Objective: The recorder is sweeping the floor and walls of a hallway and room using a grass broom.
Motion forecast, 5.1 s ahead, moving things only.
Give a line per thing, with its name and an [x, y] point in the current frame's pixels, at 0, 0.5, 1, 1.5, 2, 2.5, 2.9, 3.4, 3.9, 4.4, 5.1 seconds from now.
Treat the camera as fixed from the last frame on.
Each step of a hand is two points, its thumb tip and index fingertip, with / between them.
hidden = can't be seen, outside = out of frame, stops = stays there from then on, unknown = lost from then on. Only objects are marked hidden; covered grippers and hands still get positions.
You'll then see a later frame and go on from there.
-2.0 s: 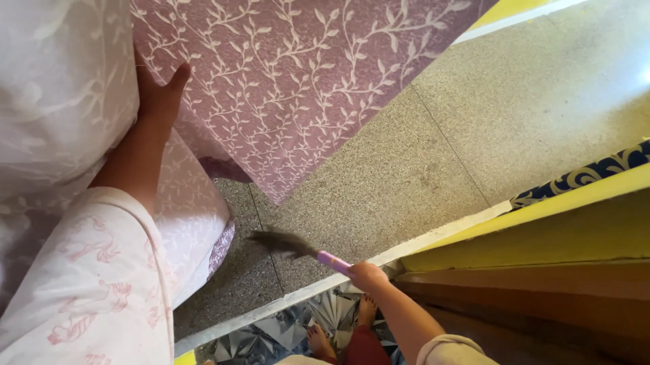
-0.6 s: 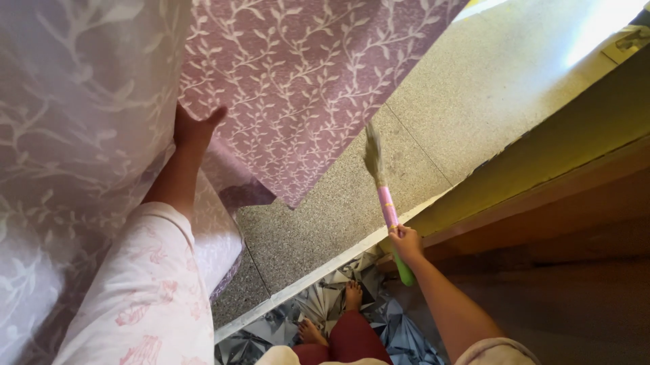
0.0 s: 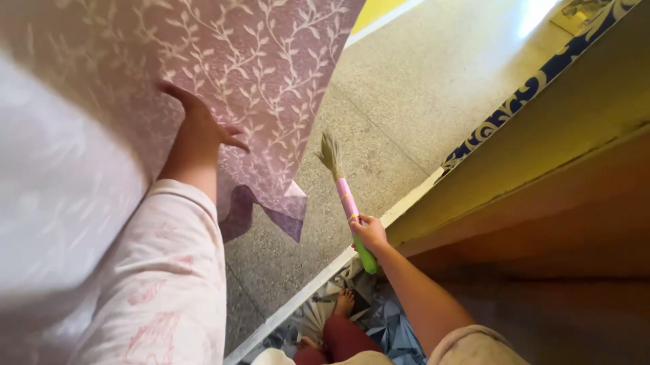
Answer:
grass broom with pink and green handle: [343, 189] [353, 172] [322, 144] [289, 97] [291, 64] [293, 63] [275, 95] [184, 146] [260, 111] [327, 66] [252, 169]
mauve leaf-patterned curtain: [173, 122] [165, 115] [110, 80] [82, 56] [81, 127] [239, 265] stops
left hand: [176, 72]/[199, 107] [194, 83]/[221, 72] outside/[131, 47] [132, 2]/[137, 37] [144, 19]/[148, 31] [209, 61]/[208, 66] [215, 111]/[214, 114] [186, 142]/[189, 144] [198, 153]/[200, 158] [222, 120]/[224, 124] [242, 122]/[243, 126]
right hand: [352, 225]/[357, 215] [355, 204]/[363, 197] [316, 174]/[329, 166] [286, 130]/[299, 121] [295, 94]/[303, 88] [301, 95]/[308, 87] [299, 127]/[299, 116] [207, 164]/[202, 157] [266, 134]/[271, 133] [331, 105]/[337, 94] [294, 186]/[290, 185]

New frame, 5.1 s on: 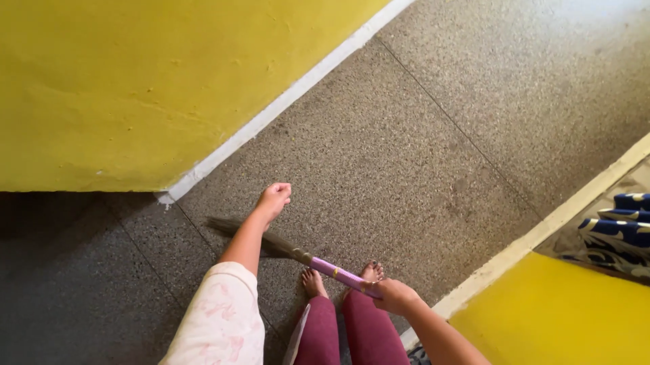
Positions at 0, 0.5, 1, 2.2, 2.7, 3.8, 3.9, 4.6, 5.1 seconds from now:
grass broom with pink and green handle: [313, 262] [465, 156] [410, 215] [504, 107] [488, 132] [345, 309] [383, 285] [537, 123] [367, 284]
left hand: [291, 187]/[292, 187] [307, 187]/[306, 185] [336, 172]/[335, 171] [424, 121]/[422, 123] [440, 117]/[437, 117] [442, 165]/[439, 168] [450, 152]/[448, 155] [464, 123]/[461, 127] [424, 163]/[423, 166]
right hand: [378, 299]/[370, 291] [471, 230]/[472, 231] [479, 288]/[475, 279] [485, 195]/[512, 173] [423, 207]/[459, 207] [304, 275]/[306, 289] [346, 255]/[346, 263] [446, 141]/[470, 157] [303, 255]/[313, 278]

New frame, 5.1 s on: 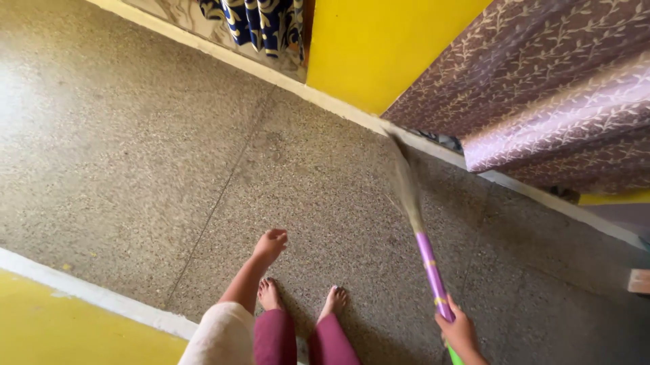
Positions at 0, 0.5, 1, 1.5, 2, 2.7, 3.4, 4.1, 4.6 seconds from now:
grass broom with pink and green handle: [421, 237] [275, 226] [337, 209] [352, 275] [170, 248] [275, 166] [293, 116] [171, 113] [252, 67]
left hand: [287, 232]/[287, 229] [264, 239]/[263, 236] [259, 240]/[256, 236] [264, 243]/[261, 240] [213, 250]/[215, 245] [202, 209]/[204, 208] [219, 150]/[221, 152] [168, 163]/[171, 165] [154, 116]/[158, 119]
right hand: [434, 311]/[446, 288] [309, 282]/[311, 257] [379, 297]/[384, 279] [397, 337]/[400, 327] [252, 296]/[259, 282] [309, 206]/[316, 204] [345, 161]/[347, 156] [217, 141]/[224, 140] [289, 110]/[298, 109]

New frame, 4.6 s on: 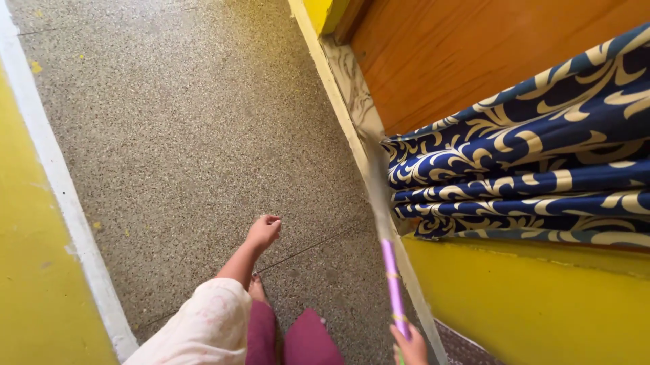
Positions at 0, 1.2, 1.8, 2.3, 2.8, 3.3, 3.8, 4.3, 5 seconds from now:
grass broom with pink and green handle: [387, 245] [373, 194] [271, 161] [365, 145] [340, 81] [324, 73] [327, 41] outside outside
left hand: [280, 221]/[279, 219] [270, 210]/[270, 208] [234, 213]/[233, 212] [239, 175]/[239, 173] [291, 141]/[289, 141] [285, 135]/[282, 135] [245, 117]/[245, 120] [207, 67]/[208, 70] [219, 5]/[219, 10]
right hand: [391, 326]/[396, 321] [374, 255]/[378, 257] [320, 214]/[322, 211] [376, 188]/[380, 195] [387, 134]/[383, 133] [370, 111]/[372, 114] [344, 68]/[350, 76] [334, 14]/[334, 19] outside

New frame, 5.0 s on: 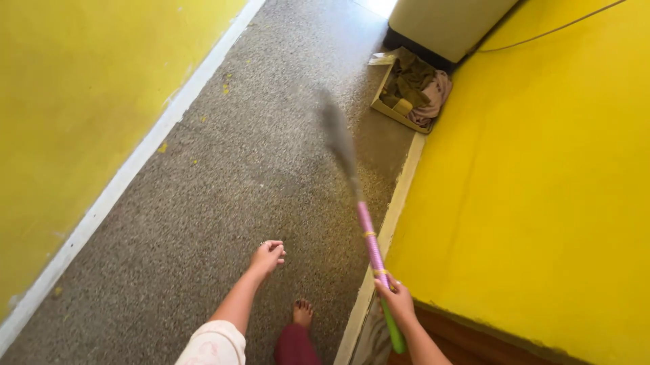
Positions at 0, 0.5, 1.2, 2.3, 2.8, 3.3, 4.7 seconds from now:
grass broom with pink and green handle: [363, 208] [358, 219] [414, 201] [362, 175] [325, 197] [245, 182] [113, 328]
left hand: [281, 246]/[282, 244] [274, 250]/[275, 248] [262, 243]/[263, 242] [257, 247]/[257, 246] [244, 242]/[245, 240] [194, 292]/[195, 285] outside
right hand: [377, 282]/[382, 272] [368, 268]/[370, 269] [419, 232]/[418, 236] [373, 216]/[377, 213] [315, 234]/[318, 233] [267, 232]/[266, 230] outside/[203, 345]

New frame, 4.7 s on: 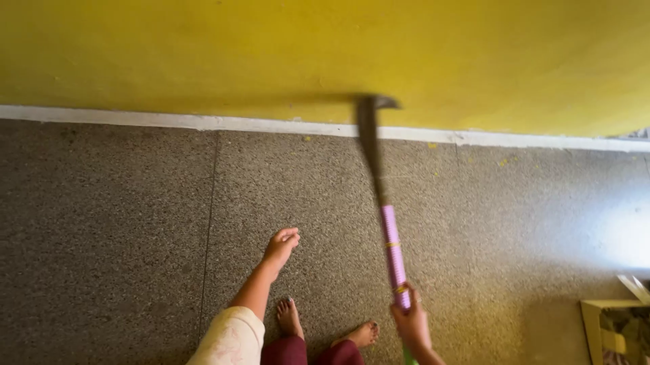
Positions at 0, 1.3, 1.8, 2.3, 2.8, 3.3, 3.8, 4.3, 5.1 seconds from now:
grass broom with pink and green handle: [388, 211] [467, 209] [337, 254] [442, 254] [422, 269] [396, 313] [517, 255] [435, 351] [546, 289]
left hand: [298, 235]/[298, 229] [312, 231]/[310, 225] [336, 240]/[334, 234] [346, 253]/[343, 246] [383, 256]/[378, 248] [374, 268]/[371, 261] [399, 262]/[395, 257] [415, 266]/[410, 260] [448, 262]/[443, 258]
right hand: [394, 305]/[407, 283] [452, 261]/[466, 250] [376, 327]/[375, 301] [445, 301]/[442, 313] [465, 360]/[464, 356] outside [527, 338]/[535, 314] outside outside/[572, 358]

